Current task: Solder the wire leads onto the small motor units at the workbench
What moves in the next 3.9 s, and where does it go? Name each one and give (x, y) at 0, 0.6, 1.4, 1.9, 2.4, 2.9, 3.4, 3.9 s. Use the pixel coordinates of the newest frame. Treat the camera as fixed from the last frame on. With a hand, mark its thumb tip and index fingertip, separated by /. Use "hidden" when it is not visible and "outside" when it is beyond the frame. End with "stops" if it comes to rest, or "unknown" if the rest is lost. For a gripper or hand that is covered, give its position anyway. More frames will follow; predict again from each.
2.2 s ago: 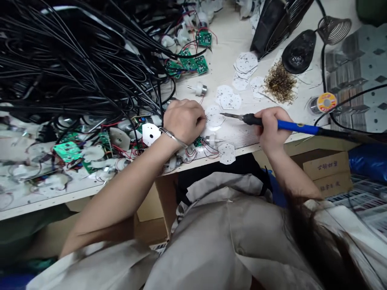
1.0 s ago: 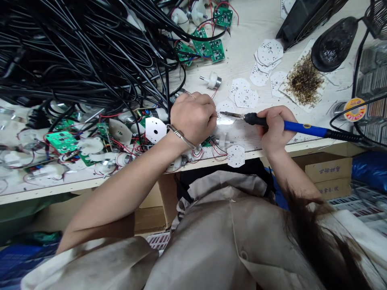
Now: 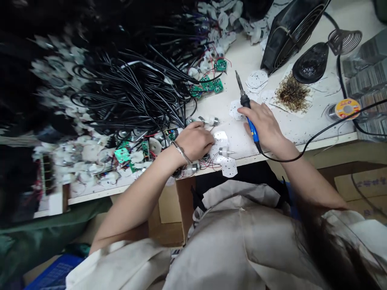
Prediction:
blue soldering iron: (249, 117) (256, 115) (282, 132) (331, 122) (330, 119) (284, 138) (274, 140) (272, 140)
left hand: (210, 144)/(210, 147) (212, 92)/(214, 98) (222, 133)/(228, 126) (215, 135)/(226, 134) (223, 125)/(222, 126) (222, 130)/(223, 134) (225, 131)/(225, 136) (225, 132)/(226, 138)
right hand: (248, 121)/(237, 112) (247, 127)/(245, 106) (281, 126)/(272, 116) (333, 104)/(320, 104) (333, 102)/(319, 104) (281, 123)/(268, 128) (266, 127)/(256, 134) (263, 127)/(253, 134)

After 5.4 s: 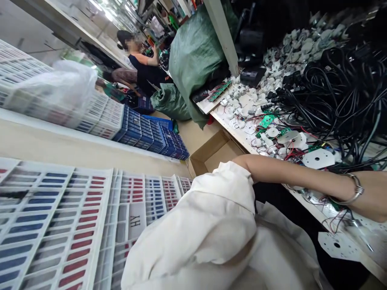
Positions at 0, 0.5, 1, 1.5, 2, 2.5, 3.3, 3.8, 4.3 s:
left hand: (306, 168)/(343, 195) (306, 189)/(360, 207) outside/(383, 204) (384, 201)/(370, 197) (380, 200)/(365, 198) (381, 200)/(366, 199) (381, 200)/(365, 198) (377, 200)/(364, 197) outside

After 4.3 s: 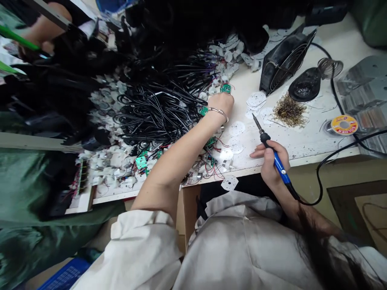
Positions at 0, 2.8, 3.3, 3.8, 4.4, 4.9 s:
blue soldering iron: (273, 155) hidden hidden hidden (261, 154) (278, 160)

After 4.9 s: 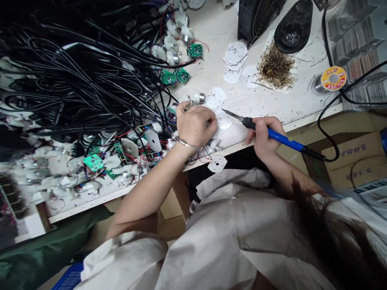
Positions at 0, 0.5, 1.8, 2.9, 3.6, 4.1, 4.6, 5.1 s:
blue soldering iron: (267, 131) (265, 133) (266, 129) (263, 127) (319, 100) (318, 96) (271, 114) (265, 116)
right hand: (259, 120)/(252, 123) (255, 121)/(247, 125) (260, 115)/(251, 122) (255, 115)/(247, 122) (322, 79)/(311, 82) (317, 76)/(306, 81) (266, 98)/(256, 109) (255, 103)/(248, 113)

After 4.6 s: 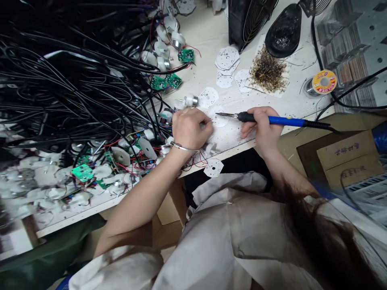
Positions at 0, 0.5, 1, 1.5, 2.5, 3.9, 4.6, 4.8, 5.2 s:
blue soldering iron: (266, 119) (260, 121) (260, 121) (259, 121) (275, 124) (224, 102) (227, 106) (238, 110) (236, 113)
small green circuit board with wire leads: (174, 81) (174, 81) (174, 81) (174, 81) (174, 81) hidden (195, 143) stops
left hand: (207, 121)/(209, 126) (209, 121)/(210, 126) (209, 121)/(210, 125) (209, 121)/(210, 125) (200, 115)/(200, 120) (178, 80)/(185, 81) (204, 120)/(205, 118) (201, 108)/(204, 111) (201, 101)/(203, 105)
right hand: (260, 104)/(251, 114) (249, 109)/(243, 118) (250, 108)/(243, 117) (249, 110)/(243, 118) (273, 110)/(261, 111) (220, 109)/(209, 93) (222, 115)/(210, 95) (234, 123)/(222, 102) (227, 126)/(221, 106)

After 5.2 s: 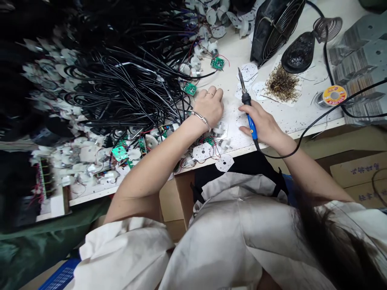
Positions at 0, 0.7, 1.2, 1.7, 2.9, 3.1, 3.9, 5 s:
blue soldering iron: (249, 117) (238, 113) (273, 118) (268, 118) (268, 118) (268, 118) (274, 118) (317, 106)
left hand: (220, 105)/(221, 109) (221, 112)/(221, 116) (221, 114)/(221, 117) (220, 115)/(221, 118) (220, 115)/(220, 119) (221, 115)/(220, 119) (220, 114)/(220, 118) (222, 110)/(221, 114)
right hand: (240, 127)/(237, 110) (229, 119)/(224, 104) (265, 106)/(251, 111) (260, 104)/(248, 114) (261, 102)/(249, 113) (260, 101)/(249, 113) (262, 111)/(261, 103) (310, 88)/(303, 92)

